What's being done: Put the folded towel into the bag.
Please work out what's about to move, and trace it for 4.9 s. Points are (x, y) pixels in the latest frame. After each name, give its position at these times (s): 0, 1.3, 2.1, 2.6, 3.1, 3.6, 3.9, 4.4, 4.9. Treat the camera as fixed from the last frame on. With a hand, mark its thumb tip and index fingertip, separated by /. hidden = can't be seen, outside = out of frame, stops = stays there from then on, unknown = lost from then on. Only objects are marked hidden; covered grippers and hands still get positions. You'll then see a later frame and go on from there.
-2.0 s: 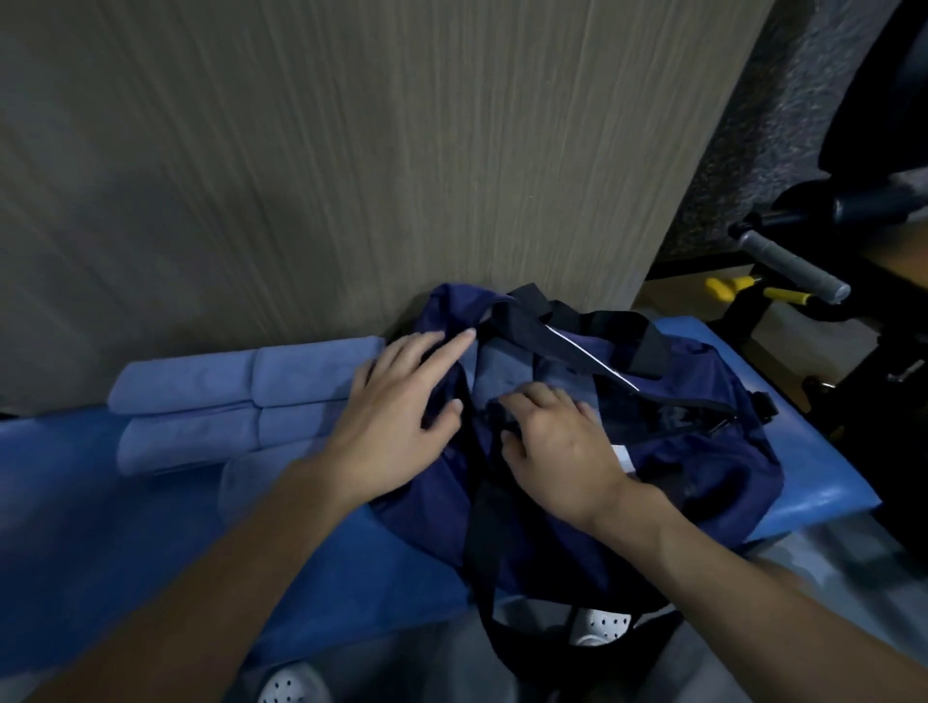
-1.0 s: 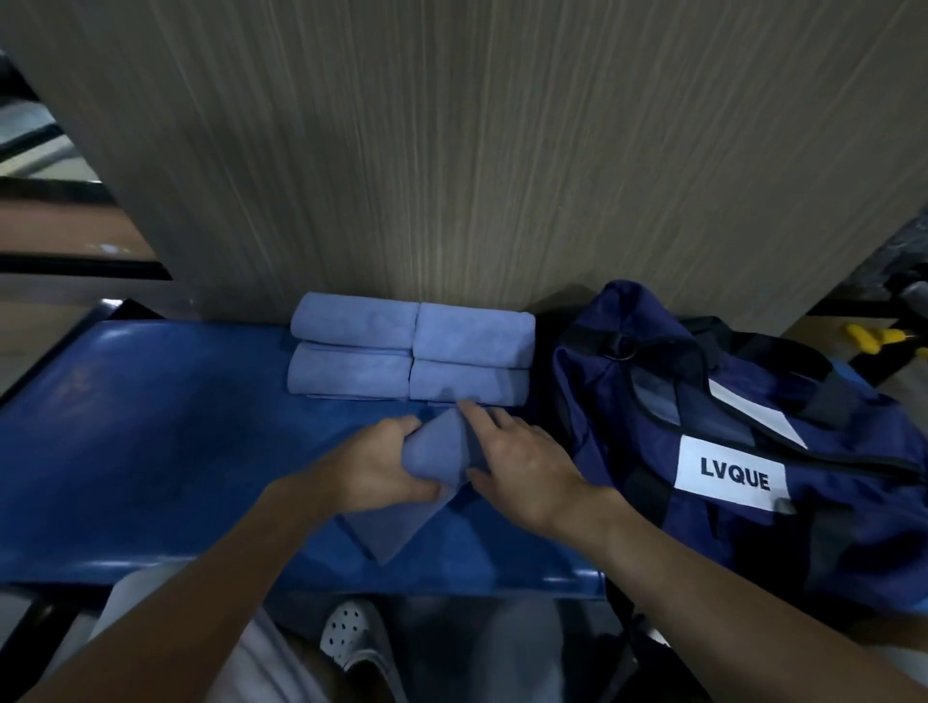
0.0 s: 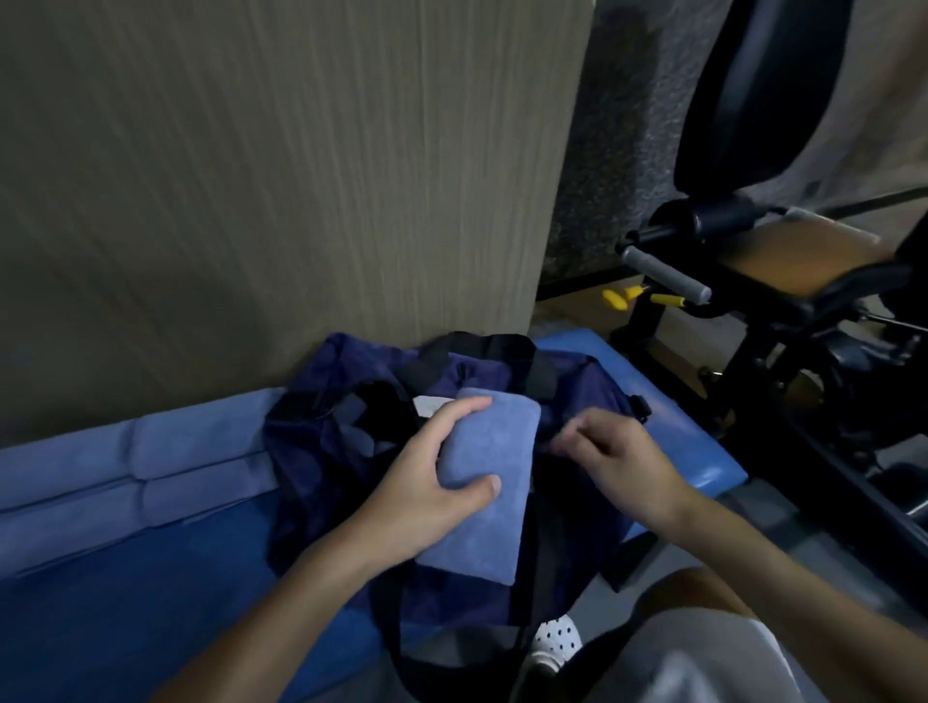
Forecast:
rolled blue towel: (483, 486) (505, 402) (546, 400) (543, 385) (540, 393) (539, 412) (536, 412) hidden hidden
navy duffel bag: (457, 478) (455, 479) (464, 473) (467, 473) (465, 474) (467, 481) (470, 482) (482, 461) (482, 461)
left hand: (498, 478)/(498, 404) (500, 389)/(499, 358) (549, 388)/(514, 349) (556, 410)/(543, 383) (559, 431)/(544, 398) (539, 437)/(534, 394) (533, 441)/(531, 393) (387, 432)/(404, 428) (79, 540)/(99, 514)
right hand: (555, 435)/(560, 443) (551, 448)/(561, 341) (567, 462)/(565, 325) (558, 453)/(568, 322) (561, 458)/(569, 322) (573, 470)/(570, 342) (571, 469)/(574, 338) (475, 453)/(481, 384) (140, 517)/(154, 488)

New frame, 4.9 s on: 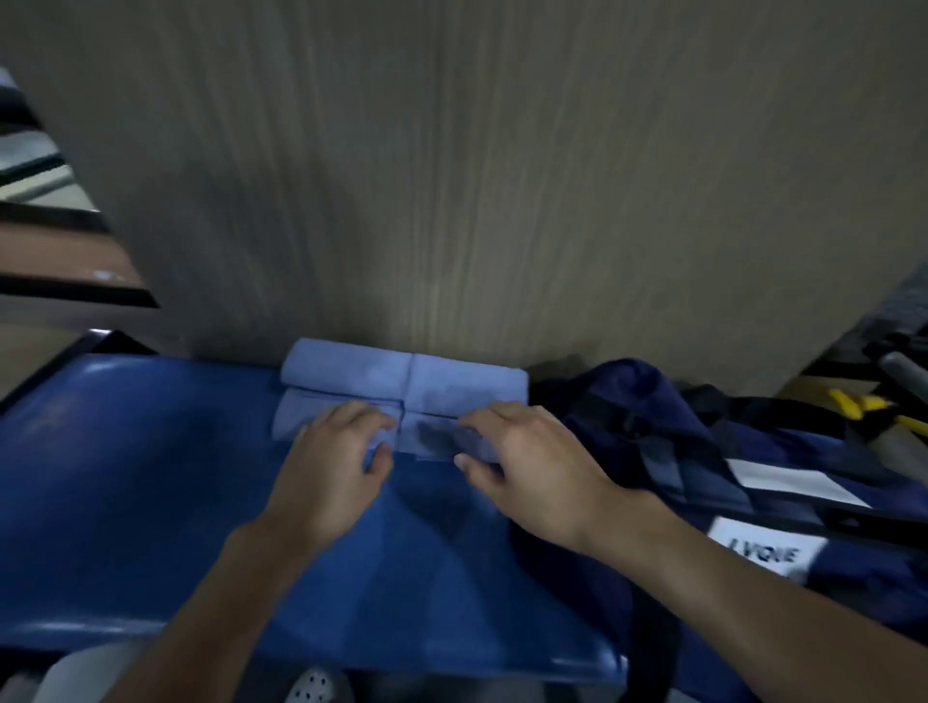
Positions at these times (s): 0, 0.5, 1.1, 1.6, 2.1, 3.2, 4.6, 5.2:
rolled blue towel: (465, 386) (465, 390) (487, 346) (738, 418) (893, 531) (673, 428) (614, 413) (626, 425)
navy duffel bag: (740, 529) (740, 529) (740, 529) (740, 529) (740, 529) (717, 541) (710, 548) (705, 547)
left hand: (386, 445)/(391, 426) (393, 433)/(390, 376) (466, 375)/(454, 351) (706, 432)/(709, 430) (670, 474)/(696, 409) (659, 459)/(716, 343) (652, 461)/(694, 341) (644, 462)/(684, 359)
right hand: (457, 451)/(459, 428) (440, 407)/(452, 365) (467, 331)/(480, 315) (722, 409)/(804, 321) (881, 506)/outside (662, 413)/(678, 381) (582, 437)/(613, 393) (618, 455)/(621, 399)

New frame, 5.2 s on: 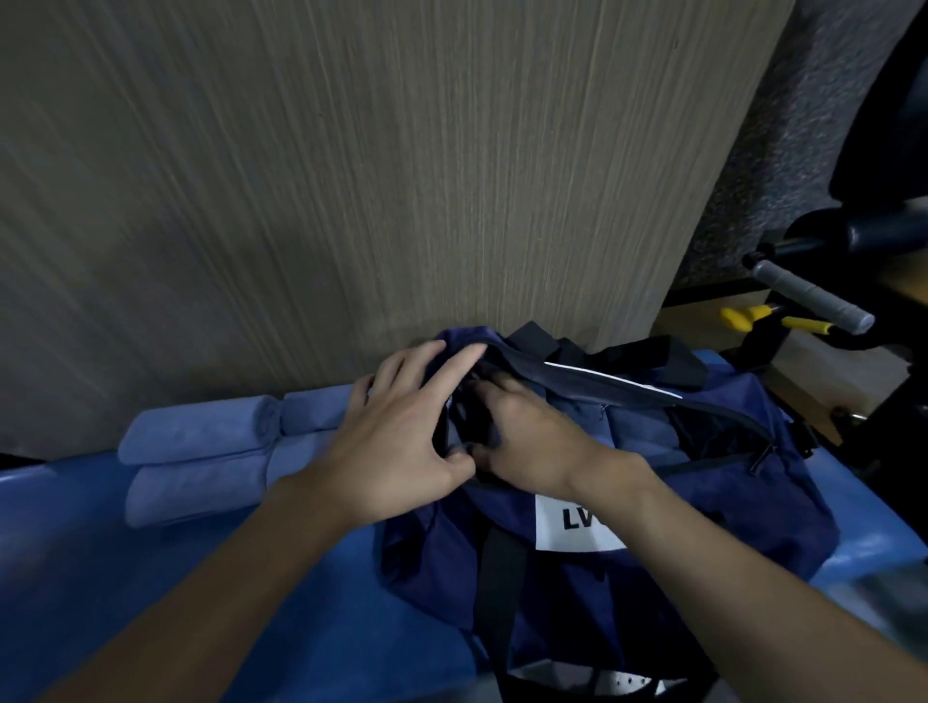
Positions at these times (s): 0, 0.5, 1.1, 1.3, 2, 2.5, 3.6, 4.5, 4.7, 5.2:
rolled blue towel: (461, 413) hidden hidden hidden hidden hidden hidden (491, 404) stops
rolled blue towel: (200, 429) (200, 429) (200, 429) (200, 428) (219, 445) (472, 392) (681, 487) (545, 421) (531, 409) (517, 402)
navy duffel bag: (602, 500) (588, 463) (588, 463) (588, 463) (588, 463) (588, 463) (570, 505) (586, 497) (593, 490) (595, 495)
left hand: (467, 449)/(481, 337) (292, 466)/(271, 386) (196, 463)/(190, 420) (190, 466)/(186, 423) (243, 456)/(224, 422) (475, 381)/(454, 321) (507, 441)/(551, 404) (486, 414)/(513, 292) (486, 413)/(512, 290) (496, 432)/(511, 295)
right hand: (464, 445)/(465, 386) (338, 444)/(343, 457) (219, 423)/(261, 383) (213, 449)/(265, 400) (244, 433)/(216, 360) (490, 341)/(502, 287) (692, 432)/(693, 366) (541, 409)/(551, 360) (527, 406)/(544, 355) (503, 428)/(520, 368)

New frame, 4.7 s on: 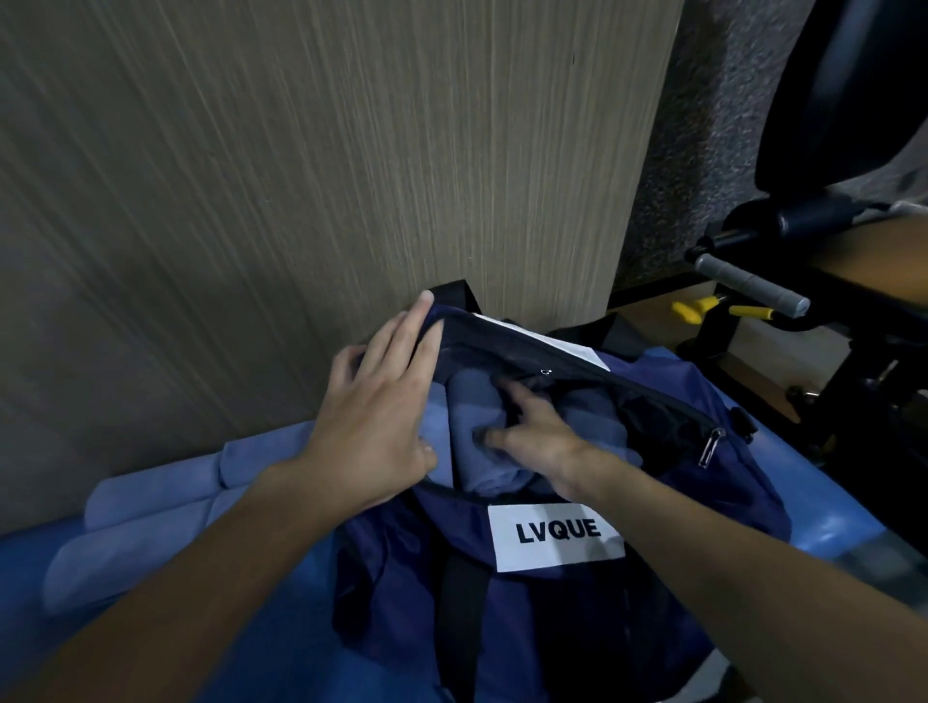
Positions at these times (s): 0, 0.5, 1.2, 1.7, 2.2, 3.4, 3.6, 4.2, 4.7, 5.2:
rolled blue towel: (481, 432) (465, 427) (465, 447) hidden hidden hidden hidden hidden hidden hidden
rolled blue towel: (122, 555) (122, 555) (122, 555) (122, 555) (122, 555) (98, 514) (250, 474) (527, 498) (528, 554) (561, 442)
navy duffel bag: (554, 507) (555, 514) (556, 517) (550, 500) (550, 500) (550, 500) (550, 500) (550, 500) (533, 528) (534, 521)
left hand: (427, 445)/(439, 315) (438, 464)/(436, 320) (425, 481)/(442, 360) (259, 533)/(270, 475) (120, 613)/(98, 549) (72, 507)/(134, 488) (237, 466)/(267, 455) (511, 462)/(519, 466) (525, 506)/(518, 529) (552, 416)/(546, 421)
right hand: (476, 429)/(490, 374) (452, 456)/(467, 390) (452, 482)/(452, 412) (319, 530)/(301, 530) (149, 550)/(152, 526) (77, 520)/(137, 441) (239, 483)/(278, 415) (635, 472)/(626, 503) (622, 471)/(611, 370) (640, 511)/(614, 368)

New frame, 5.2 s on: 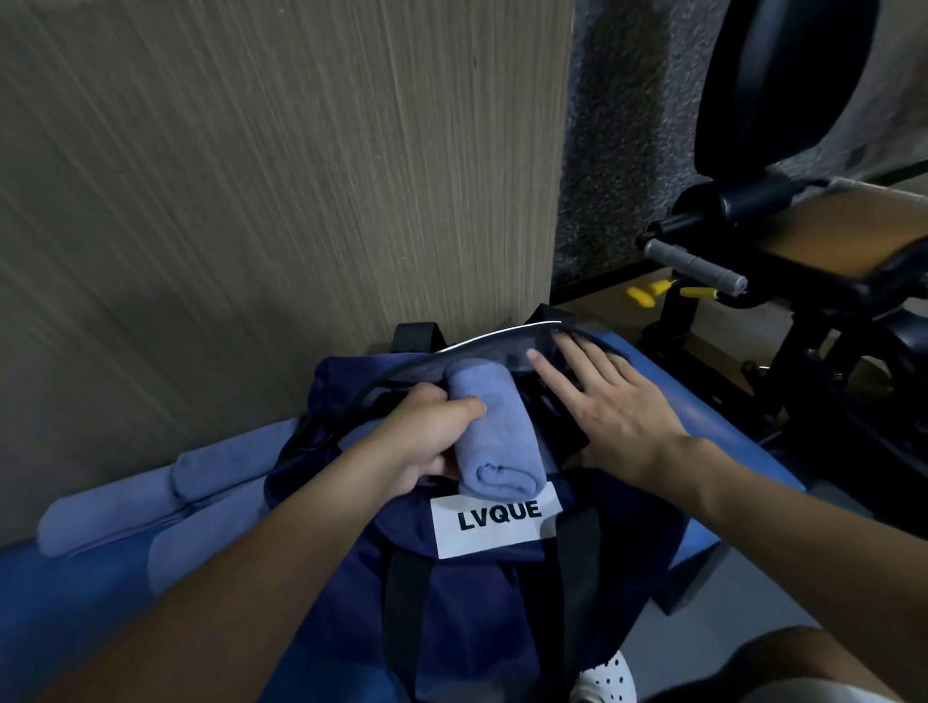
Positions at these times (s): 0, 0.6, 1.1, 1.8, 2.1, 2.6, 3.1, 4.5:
rolled blue towel: (493, 431) (512, 418) (494, 399) (490, 412) (486, 416) (469, 413) stops
rolled blue towel: (206, 539) (206, 539) (206, 539) (206, 539) (206, 539) (206, 539) (206, 539) (95, 517)
left hand: (482, 406)/(481, 411) (483, 397)/(495, 394) (522, 421)/(506, 368) (507, 433)/(494, 380) (504, 440)/(487, 382) (435, 448)/(453, 435) (143, 574)/(166, 545) (35, 530)/(116, 508)
right hand: (575, 490)/(543, 356) (604, 427)/(545, 337) (581, 474)/(542, 338) (586, 468)/(544, 342) (586, 472)/(549, 345) (506, 455)/(511, 415) (281, 508)/(281, 504) (36, 512)/(96, 474)

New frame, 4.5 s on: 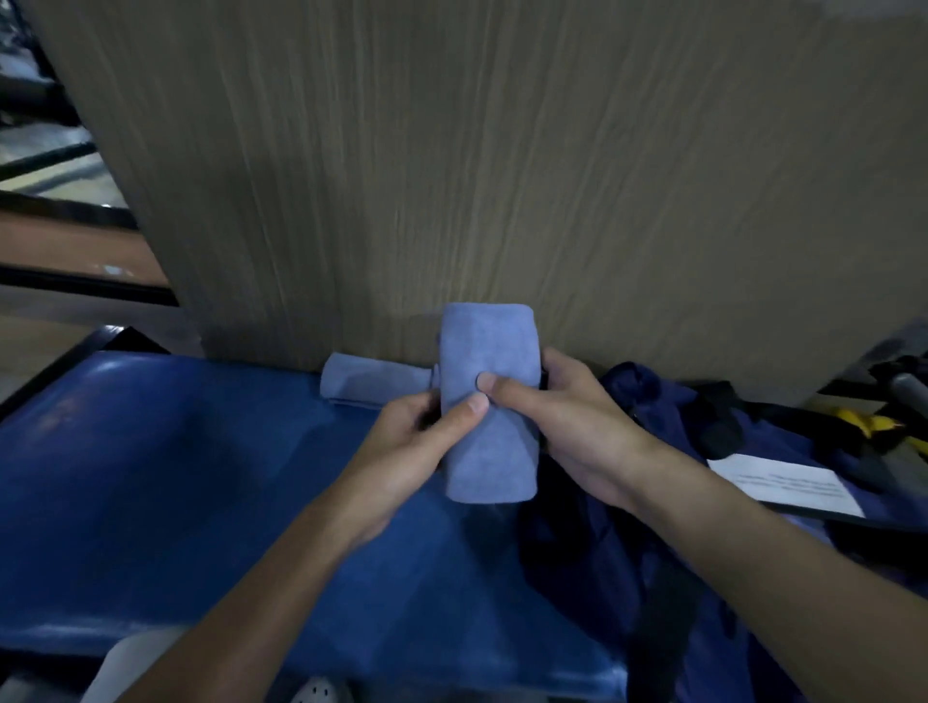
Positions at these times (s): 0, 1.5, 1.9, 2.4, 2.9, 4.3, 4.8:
rolled blue towel: (490, 403) (821, 491) (831, 502) (847, 504) (837, 503) (821, 513) (821, 513)
navy duffel bag: (732, 536) (649, 536) (639, 540) (628, 536) (612, 533) (616, 533) (701, 515)
left hand: (482, 396)/(495, 402) (821, 462)/(812, 482) (828, 475)/(821, 490) (855, 482)/(825, 439) (866, 532)/(843, 474) (843, 546)/(807, 511) (461, 417)/(459, 410)
right hand: (477, 381)/(484, 366) (889, 526)/(893, 444) (873, 599)/(912, 464) (870, 605)/(912, 456) (873, 587)/(922, 446) (890, 578)/(878, 494) (577, 466)/(573, 460)

